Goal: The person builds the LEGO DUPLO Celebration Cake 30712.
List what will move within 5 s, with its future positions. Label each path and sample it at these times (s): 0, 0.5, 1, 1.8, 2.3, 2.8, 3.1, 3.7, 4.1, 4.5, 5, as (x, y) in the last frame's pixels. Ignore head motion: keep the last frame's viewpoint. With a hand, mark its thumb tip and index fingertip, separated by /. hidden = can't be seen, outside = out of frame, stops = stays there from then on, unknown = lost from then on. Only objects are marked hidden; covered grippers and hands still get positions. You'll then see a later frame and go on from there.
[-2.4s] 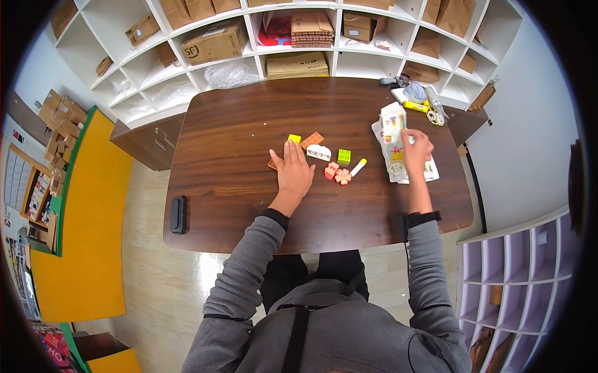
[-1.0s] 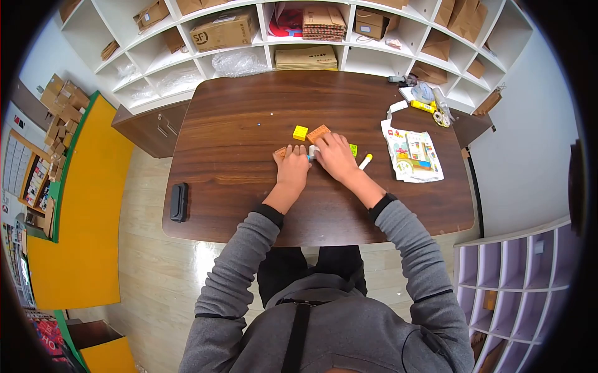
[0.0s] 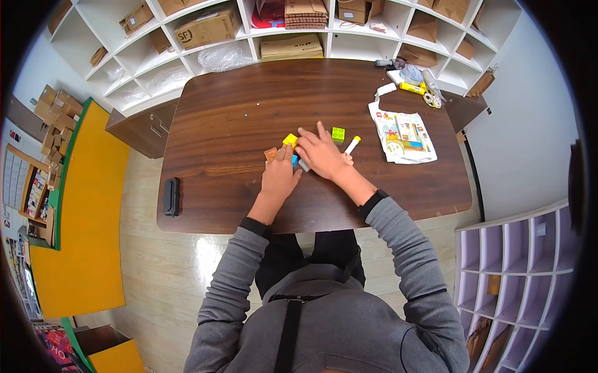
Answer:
DUPLO instruction leaflet: hidden hidden hidden (400, 128) (402, 130) (403, 128) (387, 129) (345, 209) (332, 203) (313, 192) (322, 220)
brown rectangular plate: (271, 154) (274, 156) (275, 167) (279, 176) stops
blue square brick: (294, 160) (299, 163) (296, 175) (293, 180) stops
left hand: (298, 167)/(288, 142) (304, 174)/(295, 145) (300, 176)/(293, 156) (302, 179)/(295, 163) (303, 183)/(287, 163) (297, 181)/(281, 162) (296, 182)/(282, 164) (294, 183)/(287, 169) (340, 216)/(325, 176) (327, 226)/(308, 181) (316, 238)/(305, 202)
right hand: (300, 148)/(299, 135) (312, 168)/(316, 147) (358, 158)/(365, 136) (399, 141)/(414, 130) (396, 139)/(400, 121) (402, 135)/(400, 127) (404, 127)/(405, 118) (357, 194)/(357, 188) (341, 185)/(348, 186) (305, 209)/(324, 171) (315, 229)/(324, 177)

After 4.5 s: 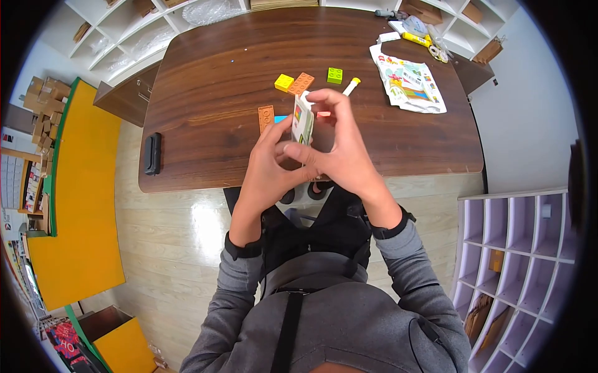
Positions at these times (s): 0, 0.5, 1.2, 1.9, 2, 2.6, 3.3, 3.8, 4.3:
DUPLO instruction leaflet: (303, 123) (315, 159) (313, 146) (293, 160) (299, 161) (311, 158) (320, 166) (305, 138) (295, 21)
left hand: (322, 168)/(298, 114) (308, 181)/(295, 139) (294, 156)/(286, 132) (278, 142)/(243, 111) (292, 148)/(259, 112) (316, 183)/(309, 147) (292, 166)/(299, 158) (266, 137)/(273, 133) (261, 19)/(259, 18)
right hand: (292, 141)/(316, 95) (305, 167)/(316, 106) (329, 140)/(321, 114) (303, 201)/(299, 150) (301, 208)/(295, 157) (324, 196)/(317, 154) (340, 174)/(328, 158) (355, 126)/(349, 101) (323, 5)/outside

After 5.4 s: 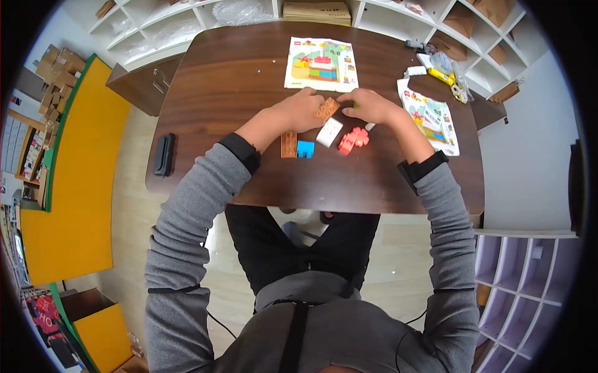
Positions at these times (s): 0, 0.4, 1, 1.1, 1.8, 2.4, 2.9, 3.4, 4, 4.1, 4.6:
lime green square brick: (356, 105) (359, 110) (364, 116) (363, 115) (353, 122) (328, 148) (336, 192) (338, 187) (340, 186) stops
left hand: (323, 120)/(320, 101) (305, 157)/(304, 118) (287, 140)/(289, 133) (284, 134)/(288, 130) (289, 122)/(287, 107) (304, 119)/(294, 112) (303, 129)/(297, 126) (320, 199)/(319, 183) (319, 210)/(319, 193) (319, 211)/(319, 193) (299, 172)/(294, 154)
right hand: (346, 111)/(340, 99) (348, 126)/(342, 107) (363, 122)/(360, 108) (365, 122)/(359, 108) (356, 126)/(352, 110) (334, 157)/(329, 139) (339, 202)/(336, 182) (338, 196)/(342, 174) stops

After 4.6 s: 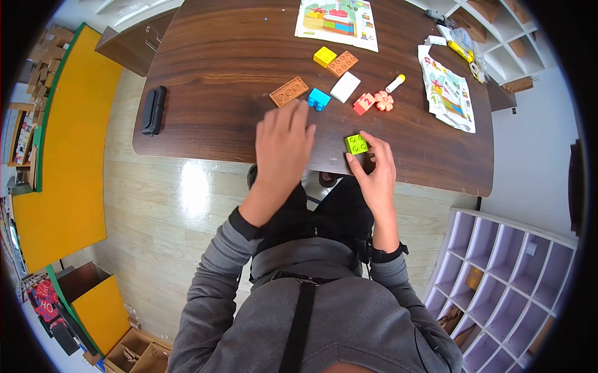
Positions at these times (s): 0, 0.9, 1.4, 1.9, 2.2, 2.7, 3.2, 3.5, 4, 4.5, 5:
lime green square brick: (356, 144) (361, 146) (360, 145) (360, 147) (362, 147) (363, 144) (357, 130) (328, 131) (319, 129) stops
brown rectangular plate: (289, 91) (287, 121) (260, 110) (339, 128) (339, 132) (332, 131) (328, 132) (314, 132) (320, 132) (327, 133) (334, 133)
left hand: (313, 128)/(309, 106) (285, 138)/(276, 126) (267, 117)/(255, 78) (341, 140)/(355, 101) (338, 142)/(352, 106) (320, 139)/(324, 121) (316, 141)/(311, 109) (316, 142)/(295, 97) (315, 143)/(291, 94) (317, 142)/(316, 110) (318, 143)/(315, 115)
right hand: (352, 155)/(364, 133) (353, 153)/(371, 137) (351, 153)/(369, 138) (353, 153)/(371, 139) (354, 153)/(373, 138) (357, 152)/(369, 132) (353, 138)/(362, 117) (330, 141)/(332, 117) (328, 135)/(324, 121) (326, 128)/(327, 110) (354, 61)/(344, 51)

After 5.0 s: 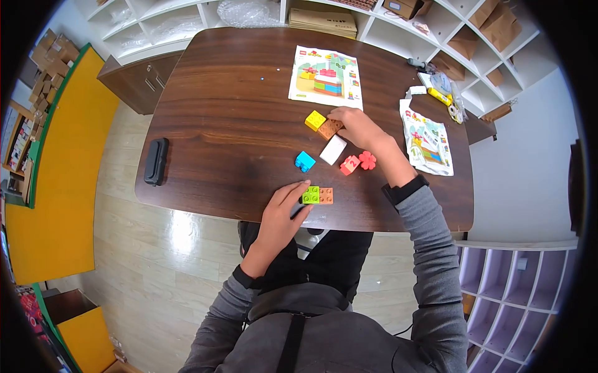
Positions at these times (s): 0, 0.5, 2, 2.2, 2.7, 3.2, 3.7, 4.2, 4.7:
brown rectangular plate: (330, 128) (340, 126) (340, 126) (340, 126) (337, 127) (317, 194) (317, 194) (317, 187) (316, 162)
blue square brick: (305, 161) (305, 161) (324, 193) (323, 193) (324, 192) (321, 193) (319, 195) (317, 197) (316, 173)
left hand: (309, 204)/(308, 180) (311, 204)/(309, 180) (310, 205)/(309, 182) (313, 202)/(312, 180) (311, 202)/(311, 180) (310, 204)/(302, 162) (312, 202)/(311, 176) (307, 193)/(304, 176) (306, 170)/(306, 150)
right hand: (342, 124)/(333, 114) (319, 164)/(311, 148) (331, 203)/(336, 189) (333, 199)/(335, 188) (346, 129)/(337, 116) (329, 198)/(323, 179) (325, 202)/(323, 187) (331, 155)/(331, 147) (344, 151)/(336, 135)

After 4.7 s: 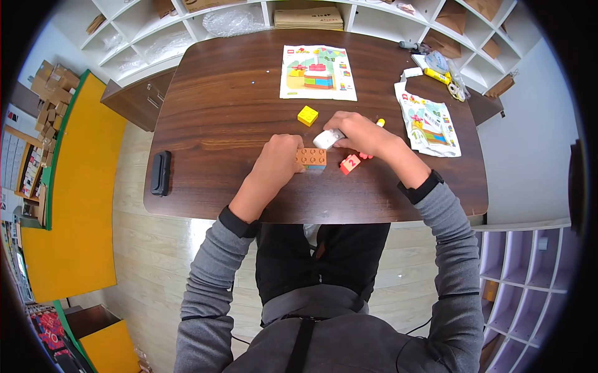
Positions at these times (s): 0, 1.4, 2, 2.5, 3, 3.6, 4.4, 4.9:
blue square brick: (316, 169) (322, 167) (325, 167) (328, 168) hidden hidden (332, 165) (335, 163)
white rounded brick: (328, 139) (318, 153) (325, 153) (325, 155) (315, 153) (312, 155) (328, 159) (330, 158)
coral number 2 brick: (349, 164) hidden hidden (351, 162) (330, 150) (325, 146) (327, 148) (331, 147)
white toy candle with yellow flame: (380, 123) (380, 123) (380, 123) (380, 123) (380, 123) (380, 123) (375, 132) (357, 132)
left hand: (302, 166)/(299, 146) (313, 167)/(306, 135) (310, 166)/(309, 146) (310, 166)/(310, 146) (313, 168)/(312, 147) (314, 167)/(311, 149) (315, 170)/(313, 145) (319, 169)/(317, 144)
right hand: (339, 142)/(329, 127) (331, 161)/(322, 142) (336, 158)/(332, 140) (349, 169)/(350, 158) (329, 160)/(327, 137) (324, 159)/(328, 137) (385, 136)/(377, 126) (360, 136)/(359, 128)

